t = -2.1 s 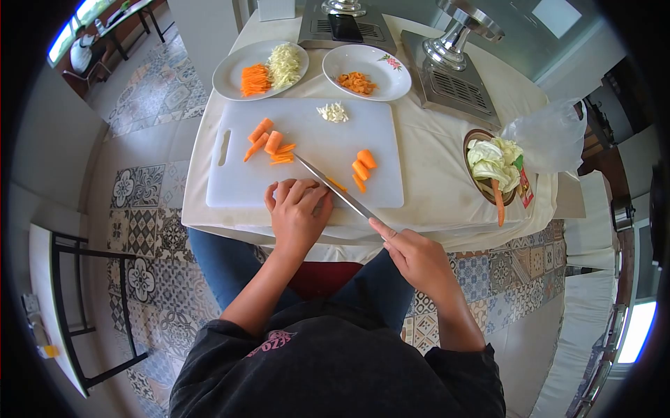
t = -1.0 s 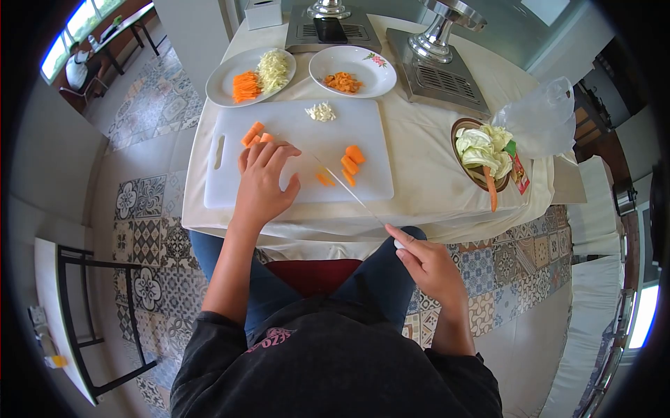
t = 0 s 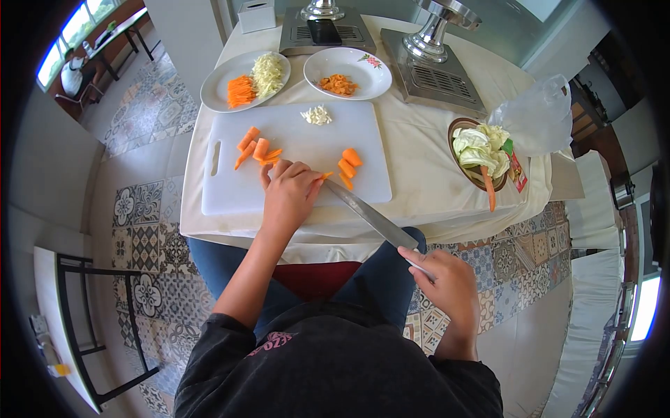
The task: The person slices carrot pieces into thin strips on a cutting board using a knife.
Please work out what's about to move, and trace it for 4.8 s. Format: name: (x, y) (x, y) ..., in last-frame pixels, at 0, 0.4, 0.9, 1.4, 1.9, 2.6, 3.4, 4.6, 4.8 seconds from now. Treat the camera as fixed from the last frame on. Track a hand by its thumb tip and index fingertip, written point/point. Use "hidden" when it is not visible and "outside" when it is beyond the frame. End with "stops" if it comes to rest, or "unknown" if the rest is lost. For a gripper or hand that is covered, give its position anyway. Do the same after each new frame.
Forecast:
kitchen knife with white handle: (381, 224) (350, 215) (330, 209) (373, 208) (382, 192) (391, 170) (392, 189) (359, 203) (360, 205)
bunch of thin carrot strips: (325, 176) (298, 173) (273, 158) stops
left hand: (319, 182)/(318, 178) (293, 179)/(293, 175) (266, 168)/(266, 163) (269, 171)/(269, 165) (308, 92)/(313, 87) (342, 168)/(349, 166) (330, 179)/(339, 178) (329, 185)/(326, 185) (330, 184)/(328, 183)
right hand: (415, 270)/(402, 250) (387, 261)/(374, 242) (368, 254)/(355, 231) (405, 261)/(399, 234) (404, 244)/(406, 217) (406, 223)/(412, 197) (409, 240)/(413, 212) (382, 257)/(373, 220) (386, 261)/(375, 223)

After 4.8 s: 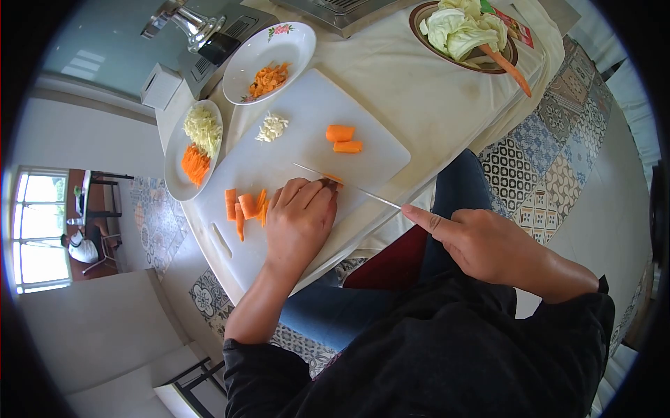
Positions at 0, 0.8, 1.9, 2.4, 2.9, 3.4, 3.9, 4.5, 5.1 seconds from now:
kitchen knife with white handle: (377, 198) (366, 192) (370, 197) (362, 193) (363, 187) (362, 195) (347, 190) (365, 192) (372, 199)
left hand: (332, 192)/(328, 195) (329, 197)/(328, 198) (330, 198)/(327, 200) (330, 204)/(328, 203) (329, 202)/(331, 194) (329, 204)/(329, 199) (331, 203)/(331, 198) (332, 209)/(328, 196) (330, 209)/(325, 190)
right hand: (446, 241)/(407, 208) (434, 231)/(396, 201) (441, 237)/(400, 205) (433, 230)/(390, 206) (428, 225)/(391, 193) (432, 231)/(392, 200) (415, 226)/(374, 195) (425, 217)/(393, 190) (434, 230)/(403, 201)

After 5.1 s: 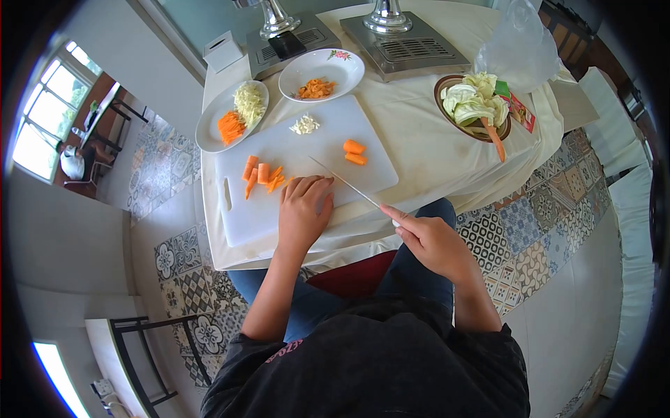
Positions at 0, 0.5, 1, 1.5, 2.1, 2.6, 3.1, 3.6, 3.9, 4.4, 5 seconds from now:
kitchen knife with white handle: (362, 194) (382, 207) (369, 195) (376, 215) (401, 216) (383, 214) (348, 204) (382, 188) (413, 177) (417, 184) (397, 197)
narrow carrot slice: (329, 177) (333, 175) (341, 174) (335, 175) (338, 178) (323, 180) (279, 176) (276, 177) (278, 179) stops
flat carrot slice: hidden hidden hidden hidden hidden hidden hidden hidden hidden (342, 160) (326, 186)
left hand: (328, 196)/(330, 181) (329, 197)/(328, 182) (316, 177)/(316, 166) (330, 166)/(331, 165) (331, 181)/(334, 175) (318, 183)/(319, 178) (273, 183)/(273, 176) (274, 185)/(269, 170) (326, 174)/(326, 163) (345, 167)/(347, 152) (317, 181)/(321, 177)
right hand: (399, 231)/(383, 203) (423, 242)/(404, 218) (403, 229)/(392, 197) (418, 250)/(403, 223) (441, 260)/(428, 239) (422, 254)/(411, 235) (390, 243)/(377, 220) (422, 237)/(414, 209) (448, 233)/(445, 202) (449, 237)/(449, 204) (431, 241)/(427, 209)

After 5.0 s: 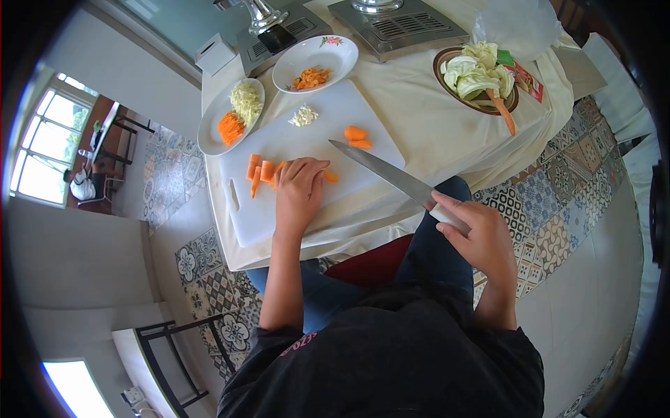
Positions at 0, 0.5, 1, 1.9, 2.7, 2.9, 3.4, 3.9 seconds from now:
kitchen knife with white handle: (403, 182) (364, 196) (359, 195) (357, 191) (355, 195) (362, 199) (346, 191) (356, 193)
left hand: (320, 172)/(323, 168) (324, 188)/(320, 180) (328, 186)/(323, 181) (325, 187)/(322, 183) stops
right hand: (443, 226)/(436, 193) (409, 237)/(388, 203) (409, 240)/(383, 207) (413, 236)/(384, 203) (406, 240)/(379, 205) (413, 244)/(387, 209) (400, 237)/(371, 204) (403, 235)/(380, 204)

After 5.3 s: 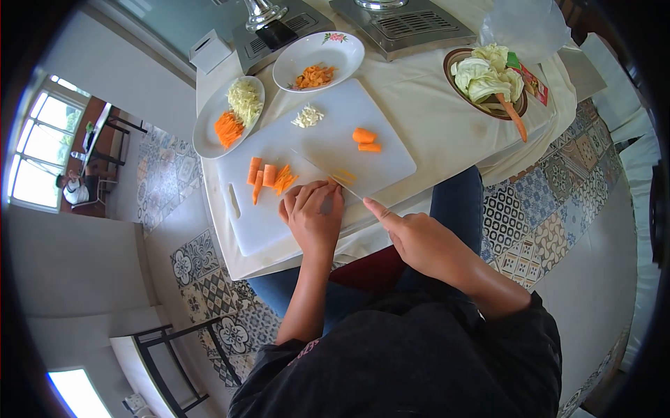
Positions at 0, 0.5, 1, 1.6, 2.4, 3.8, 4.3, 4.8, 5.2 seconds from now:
kitchen knife with white handle: (348, 189) (354, 192) (365, 176) (413, 189) (404, 203) (405, 194) (440, 177) (432, 180) (393, 198)
flat carrot slice: (340, 179) (341, 179) (344, 178) (347, 174) (333, 173) (286, 181) stops
thick carrot slice: (370, 147) (370, 147) (370, 147) (370, 147) (370, 147) (370, 147) (371, 147) (335, 166) (339, 173)
left hand: (335, 191)/(331, 190) (338, 193)/(335, 188) (334, 190)/(333, 174) (340, 181)/(337, 175) (330, 182)/(326, 176) (292, 183)/(288, 170) (367, 155)/(367, 145) (331, 173)/(327, 164) (337, 182)/(342, 162)
right hand: (392, 234)/(370, 200) (397, 232)/(378, 200) (408, 221)/(390, 190) (458, 233)/(447, 208) (451, 241)/(438, 220) (454, 237)/(443, 212) (478, 228)/(476, 197) (468, 229)/(461, 201) (428, 244)/(415, 208)

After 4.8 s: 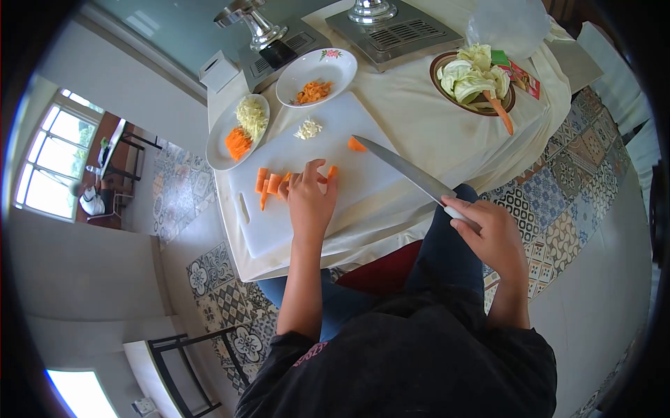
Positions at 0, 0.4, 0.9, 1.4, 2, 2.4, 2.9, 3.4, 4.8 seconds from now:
kitchen knife with white handle: (419, 179) (382, 197) (365, 198) (358, 193) (346, 196) (348, 196) (347, 192) (350, 195) (367, 207)
thick carrot slice: (333, 172) (336, 178) (340, 186) (330, 188) stops
left hand: (329, 179)/(325, 170) (335, 186)/(338, 168) (348, 194)/(331, 180) (335, 196)/(320, 187) (327, 191)/(316, 188) (327, 194)/(320, 191) stops
right hand: (457, 223)/(448, 196) (417, 239)/(402, 205) (400, 235)/(382, 205) (399, 234)/(381, 202) (403, 237)/(372, 204) (404, 238)/(373, 204) (405, 233)/(373, 197) (408, 236)/(376, 201) (425, 244)/(392, 216)

